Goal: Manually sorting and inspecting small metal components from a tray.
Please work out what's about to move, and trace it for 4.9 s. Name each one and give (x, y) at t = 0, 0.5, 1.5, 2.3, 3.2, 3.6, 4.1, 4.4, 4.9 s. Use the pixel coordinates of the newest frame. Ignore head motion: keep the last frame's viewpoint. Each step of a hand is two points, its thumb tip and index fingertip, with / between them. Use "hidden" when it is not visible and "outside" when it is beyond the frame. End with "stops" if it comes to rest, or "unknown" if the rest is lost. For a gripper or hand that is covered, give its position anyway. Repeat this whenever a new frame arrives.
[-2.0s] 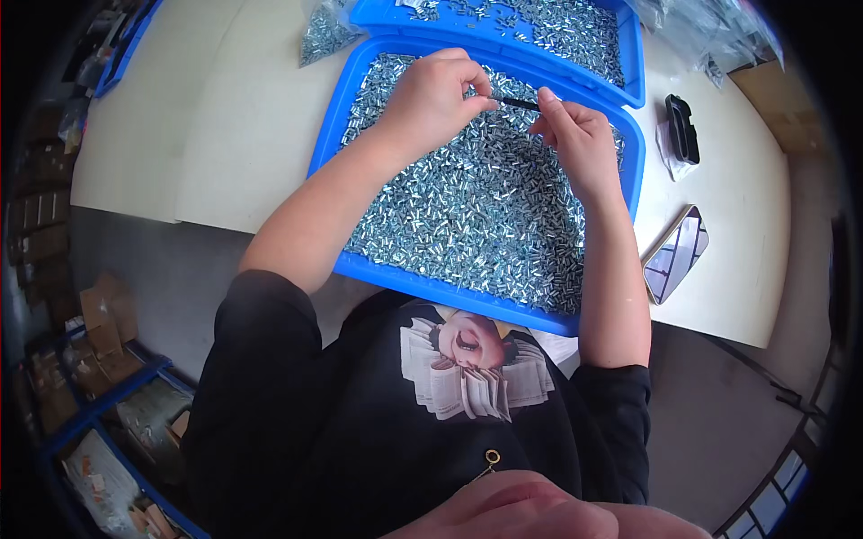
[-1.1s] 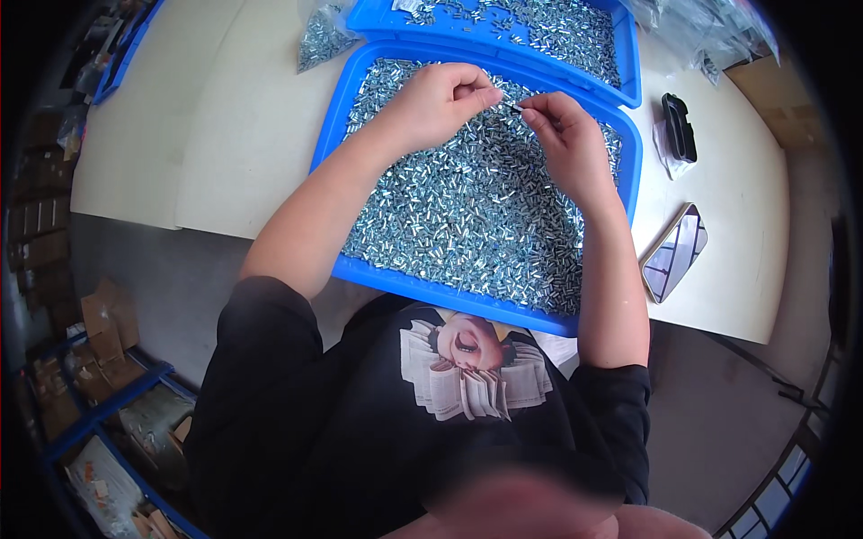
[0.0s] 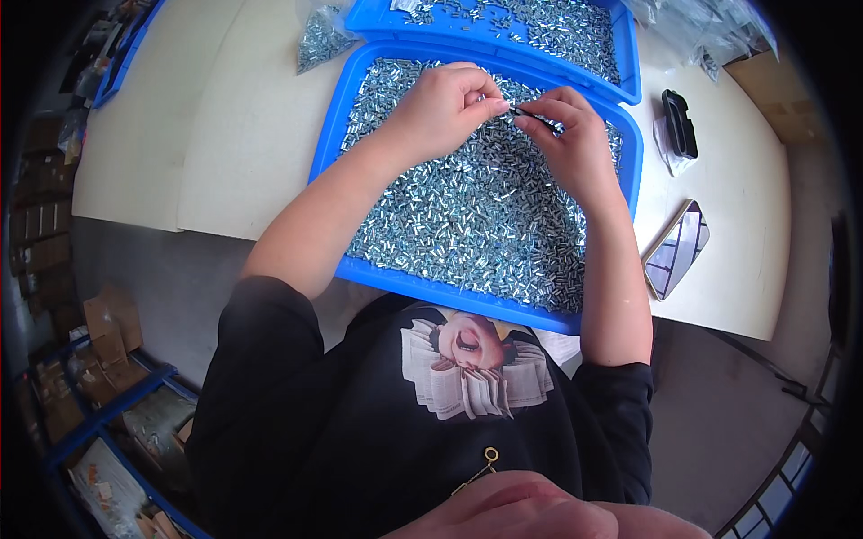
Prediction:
thin black gauge tool: (537, 117) (549, 105) (537, 94) (527, 105) (522, 106) (544, 105) stops
small silver metal parts: (510, 108) (490, 79) (506, 88) (504, 95) (505, 102) (501, 94) (495, 83) (493, 81) (486, 75)
left hand: (501, 107)/(496, 101) (494, 87)/(486, 100) (504, 94)/(500, 87) (500, 97)/(494, 93) (503, 105)/(497, 99) (508, 95)/(500, 102) (496, 101)/(489, 95) (499, 101)/(490, 97) (481, 78)/(490, 83)
right hand: (518, 121)/(523, 109) (534, 114)/(543, 106) (558, 83)/(544, 107) (533, 97)/(527, 113) (523, 114)/(525, 119) (530, 108)/(533, 99) stops

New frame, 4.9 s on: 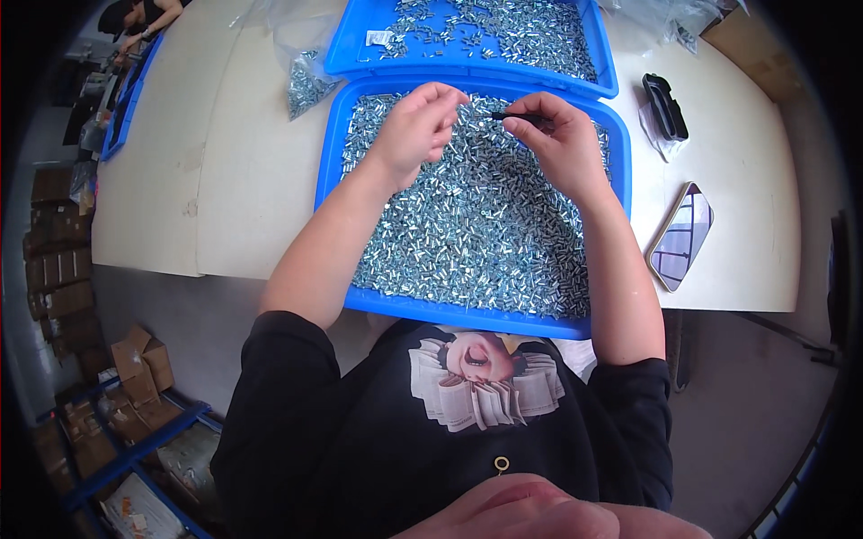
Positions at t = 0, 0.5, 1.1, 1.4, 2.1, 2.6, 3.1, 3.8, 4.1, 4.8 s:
thin black gauge tool: (519, 117) (518, 116) (517, 114) (516, 116) (515, 115) (515, 115) (516, 115) (501, 119) stops
small silver metal parts: (461, 97) (464, 107) (456, 112) (463, 114) (474, 115) (462, 116) (474, 110) (480, 117) (471, 110) (478, 114)
left hand: (456, 101)/(467, 103) (454, 106)/(469, 106) (450, 98)/(468, 108) (452, 87)/(474, 112) (460, 111)/(482, 110) (455, 101)/(475, 114) (463, 108)/(475, 108) (475, 120)/(470, 113) stops

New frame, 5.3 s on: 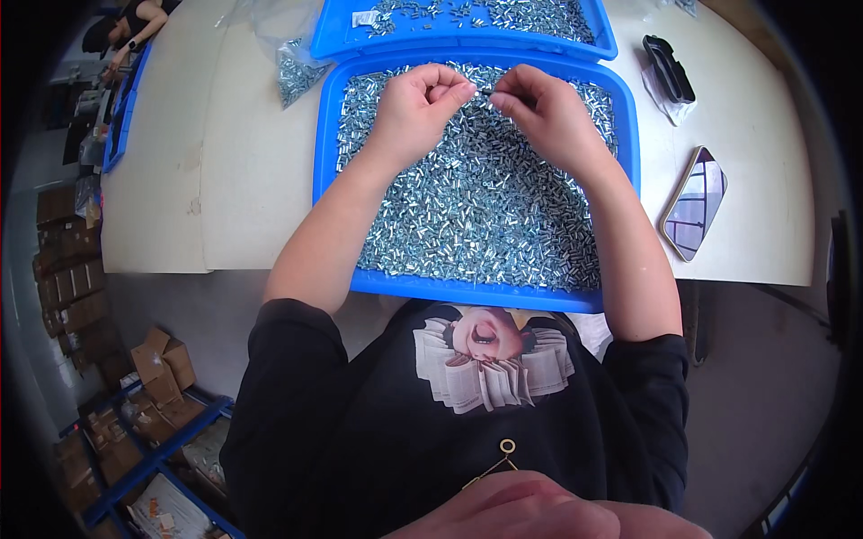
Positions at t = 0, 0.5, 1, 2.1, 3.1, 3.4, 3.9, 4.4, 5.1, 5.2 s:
thin black gauge tool: (489, 96) (504, 101) (504, 96) (508, 93) (507, 96) (490, 95) (505, 66) (499, 75) stops
small silver metal parts: (477, 90) (478, 93) (479, 92) (479, 94) (480, 95) (482, 95) (465, 73) stops
left hand: (470, 88)/(467, 90) (472, 90)/(469, 94) (474, 91)/(470, 94) (474, 91)/(470, 100) (474, 97)/(467, 97) (473, 95)/(467, 94) (452, 66)/(463, 88) (459, 74)/(463, 82) stops
right hand: (496, 88)/(503, 93) (490, 102)/(498, 91) (494, 100)/(499, 94) (494, 102)/(499, 90) (495, 105)/(500, 91) (493, 108)/(498, 95) (514, 67)/(512, 57) (508, 71)/(513, 73) (506, 72)/(513, 88) (504, 72)/(509, 87)

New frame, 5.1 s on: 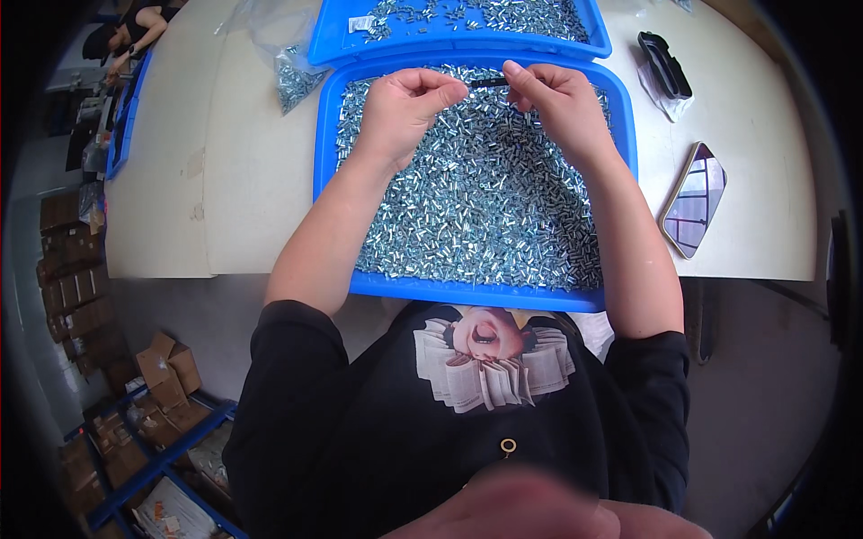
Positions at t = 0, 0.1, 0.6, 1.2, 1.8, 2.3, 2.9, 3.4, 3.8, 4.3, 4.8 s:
thin black gauge tool: (494, 82) (490, 79) (498, 69) (487, 78) (486, 88) (485, 88) (496, 81) (487, 94) (481, 97) (498, 73) (491, 74)
left hand: (461, 81)/(459, 84) (459, 79)/(457, 85) (437, 77)/(460, 79) (443, 72)/(437, 84) (460, 95)/(444, 92) (464, 96)/(447, 87) (451, 80)/(456, 97) (454, 91)/(450, 94) (464, 97)/(463, 97) (460, 85)/(464, 90) (449, 85)/(457, 91)
right hand: (500, 75)/(508, 90) (498, 74)/(504, 89) (505, 72)/(506, 64) (497, 81)/(494, 71) (495, 75)/(502, 102) (503, 68)/(503, 106) (496, 84)/(492, 85) (495, 99)/(493, 90) (491, 94)/(493, 91) (497, 69)/(500, 63) (501, 70)/(498, 63)

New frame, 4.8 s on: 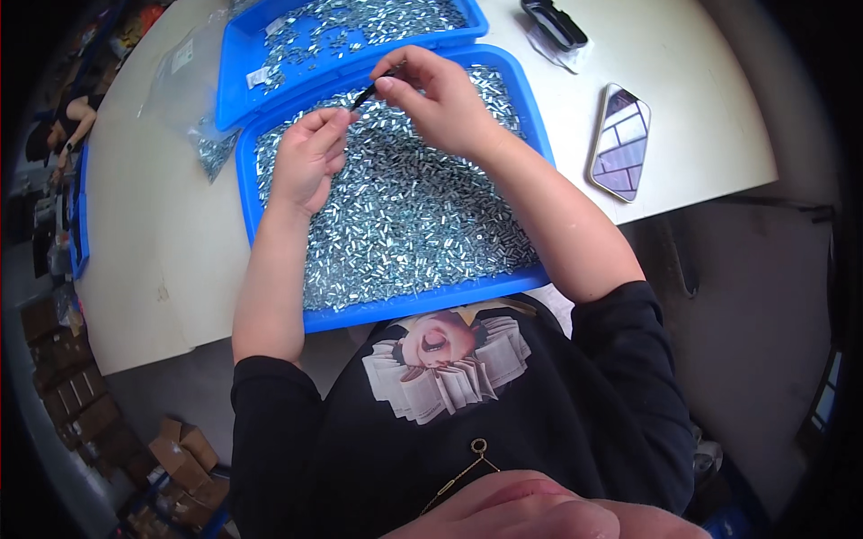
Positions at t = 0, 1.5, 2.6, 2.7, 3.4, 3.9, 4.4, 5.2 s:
thin black gauge tool: (371, 90) (392, 114) (394, 109) (395, 109) (396, 107) (398, 78) (378, 97) (406, 64)
small silver metal parts: (349, 112) (366, 118) (359, 123) (363, 116) (364, 115) (357, 114) (357, 111) (350, 109)
left hand: (340, 112)/(351, 115) (366, 121)/(359, 121) (364, 119)/(362, 119) (362, 123)/(358, 122) (364, 122)/(362, 124) (355, 111)/(361, 120) (360, 120)/(353, 111) (356, 109)/(364, 104)
right hand: (378, 83)/(376, 77) (377, 118)/(386, 112) (382, 121)/(384, 108) (383, 121)/(386, 109) (385, 120)/(387, 108) (388, 90)/(391, 77) (384, 87)/(391, 87) (412, 47)/(400, 39)

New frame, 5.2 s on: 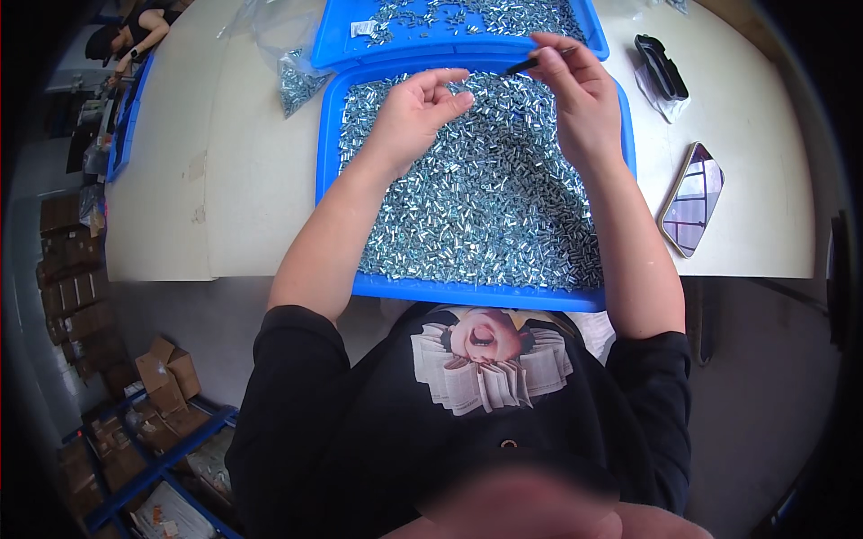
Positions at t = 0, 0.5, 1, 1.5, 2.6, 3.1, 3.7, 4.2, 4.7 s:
thin black gauge tool: (531, 63) (522, 85) (513, 107) (516, 98) (501, 78) (496, 84) (498, 86) (493, 92) (506, 104)
small silver metal parts: (460, 88) (451, 105) (470, 98) (475, 98) hidden (460, 83) (465, 87) (470, 93) (478, 99)
left hand: (469, 89)/(474, 87) (391, 65)/(455, 73) (448, 81)/(472, 90) (464, 95)/(473, 100) (452, 83)/(462, 92) (451, 80)/(454, 88) (462, 89)/(458, 86) (467, 97)/(463, 89) (471, 100)/(464, 97)
right hand: (543, 50)/(531, 38) (478, 107)/(474, 94) (482, 116)/(481, 101) (489, 101)/(484, 90) (518, 67)/(516, 67) (506, 79)/(523, 91) (507, 74)/(521, 98) (497, 90)/(509, 107) (493, 110)/(495, 99)

